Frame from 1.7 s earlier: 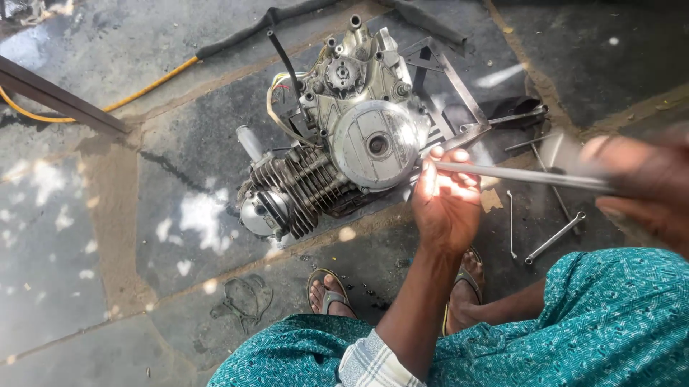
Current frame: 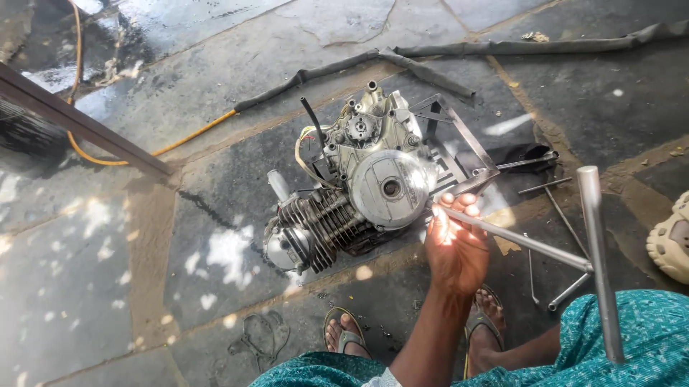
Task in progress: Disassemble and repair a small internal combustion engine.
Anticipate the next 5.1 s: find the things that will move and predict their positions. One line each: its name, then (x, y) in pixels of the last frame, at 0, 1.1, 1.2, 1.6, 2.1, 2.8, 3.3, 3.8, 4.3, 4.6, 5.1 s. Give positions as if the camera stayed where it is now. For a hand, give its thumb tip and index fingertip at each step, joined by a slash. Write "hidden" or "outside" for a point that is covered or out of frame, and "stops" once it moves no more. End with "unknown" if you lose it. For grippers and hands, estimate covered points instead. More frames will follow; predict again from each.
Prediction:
steel T-handle socket wrench: (549, 252) (541, 278) (539, 273) (551, 264) (543, 267) (530, 263) (527, 255) (524, 255) (521, 251) (509, 239) (503, 240)
left hand: (433, 208)/(447, 201) (435, 234)/(449, 223) (435, 229)/(449, 220) (440, 218)/(452, 211) (440, 224)/(454, 216) (443, 221)/(454, 210) (441, 221)/(454, 213) (429, 220)/(442, 214) (427, 217)/(439, 209) (426, 223)/(435, 208) (422, 220)/(428, 207)
right hand: (655, 352)/(643, 338) (450, 244)/(462, 221) (492, 234)/(482, 216) (471, 224)/(480, 214) (480, 228)/(477, 216) (478, 224)/(470, 208) (484, 236)/(480, 219) (566, 294)/(555, 260) (578, 286)/(545, 277) (573, 289)/(588, 268) (561, 297)/(554, 267)

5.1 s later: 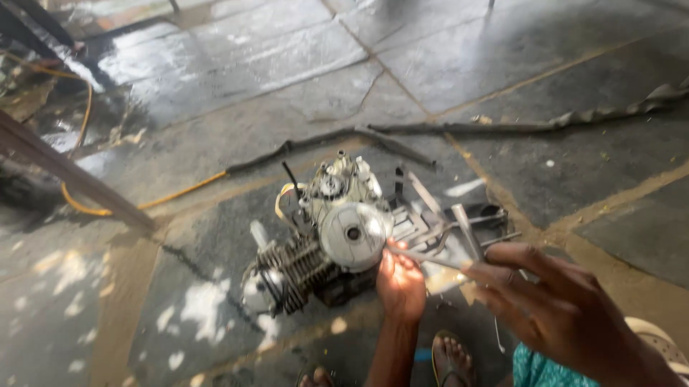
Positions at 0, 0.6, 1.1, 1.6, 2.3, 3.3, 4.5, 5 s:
steel T-handle socket wrench: (447, 264) (481, 277) (558, 262) (505, 261) (507, 261) (499, 263) (495, 263) (494, 267)
left hand: (385, 254)/(391, 242) (389, 258)/(396, 246) (393, 260)/(395, 250) (386, 227)/(391, 222) (394, 210)/(403, 209) (391, 214)/(392, 211) (391, 213)/(394, 217) (391, 216)/(395, 212)
right hand: (484, 302)/(472, 274) (498, 300)/(474, 285) (536, 256)/(540, 254) (505, 250)/(499, 253) (503, 238)/(499, 240) (494, 245)/(495, 248) (493, 246)/(493, 249) (492, 246)/(484, 251)

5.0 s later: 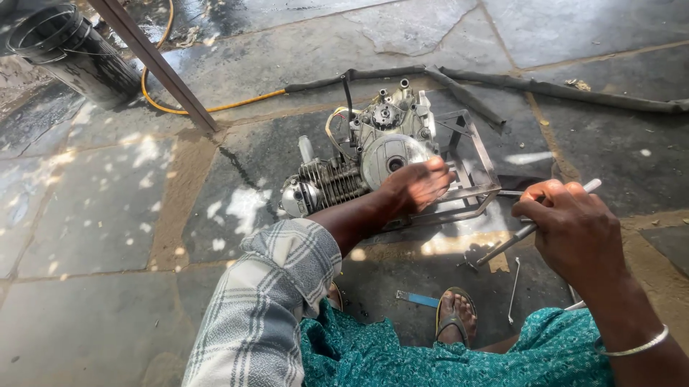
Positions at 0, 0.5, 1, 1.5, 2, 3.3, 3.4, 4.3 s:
steel T-handle socket wrench: (525, 231) (525, 237) (541, 208) (527, 226) (521, 222) (498, 205) (497, 204) (518, 192)
left hand: (432, 167)/(437, 165) (438, 165)/(442, 170) (422, 189)/(430, 185) (430, 191)/(434, 183) (416, 166)/(421, 153) (427, 194)/(442, 189) (427, 195)/(441, 189) (434, 196)/(439, 188)
right hand: (531, 210)/(520, 214) (538, 212)/(519, 205) (529, 211)/(547, 201) (518, 212)/(536, 207) (517, 217)/(536, 213) (490, 189)/(521, 175) (498, 180)/(530, 179) (548, 239)/(523, 196)

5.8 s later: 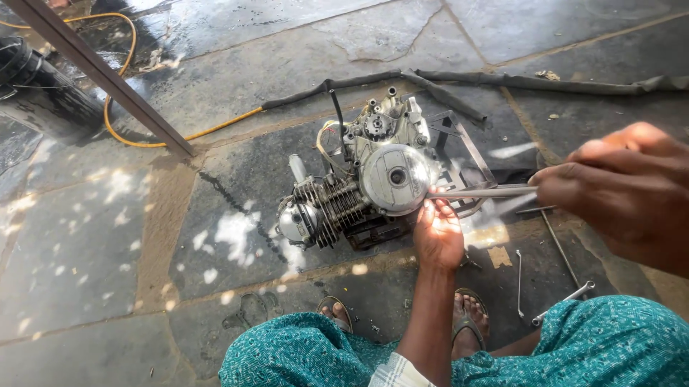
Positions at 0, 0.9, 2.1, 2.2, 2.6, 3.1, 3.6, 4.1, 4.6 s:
steel T-handle socket wrench: (511, 191) (507, 184) (521, 185) (500, 181) (508, 208) (495, 224) (520, 196) (502, 197) (504, 214)
right hand: (560, 217)/(547, 202) (553, 219)/(528, 207) (552, 236)/(533, 213) (544, 215)/(525, 209) (559, 226)/(551, 204) (539, 273)/(524, 212) (556, 242)/(534, 228) (557, 233)/(536, 212) (554, 232)/(532, 202)

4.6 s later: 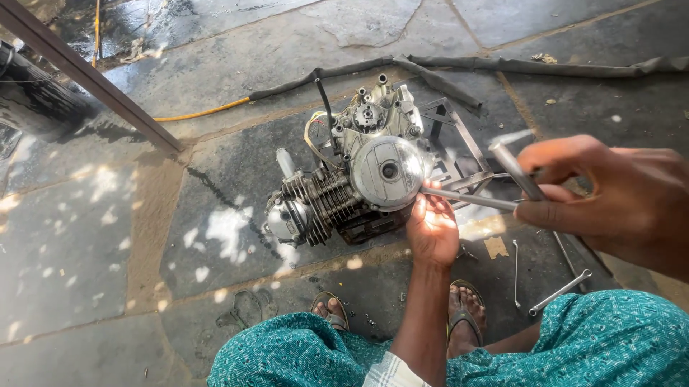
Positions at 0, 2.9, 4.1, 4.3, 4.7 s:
steel T-handle socket wrench: (495, 203) (625, 205) (454, 213) (432, 217) (455, 218)
left hand: (422, 195)/(426, 183) (475, 241)/(469, 243) (385, 214)/(384, 210) (383, 207)/(378, 204) (386, 206)/(378, 194)
right hand: (546, 221)/(523, 191) (685, 203)/(682, 201) (481, 232)/(466, 199) (456, 255)/(431, 225) (447, 215)/(454, 189)

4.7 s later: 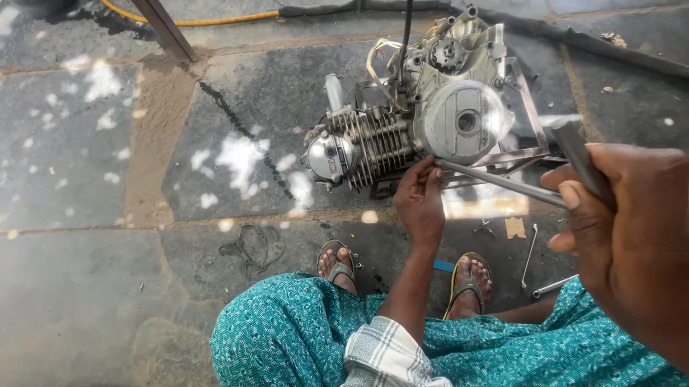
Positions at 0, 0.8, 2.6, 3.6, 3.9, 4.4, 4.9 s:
steel T-handle socket wrench: (533, 191) (496, 181) (541, 165) (532, 179) (533, 186) (480, 200) (518, 188)
left hand: (439, 171)/(432, 157) (443, 172)/(436, 162) (462, 170)/(452, 159) (463, 176)/(452, 168) (460, 178)/(462, 167) (454, 171)/(451, 171) (463, 181)/(460, 172)
right hand: (571, 177)/(575, 155) (545, 197)/(519, 165) (583, 194)/(573, 176) (564, 233)/(544, 209) (556, 212)/(539, 193) (557, 226)/(535, 180) (562, 260)/(553, 214)

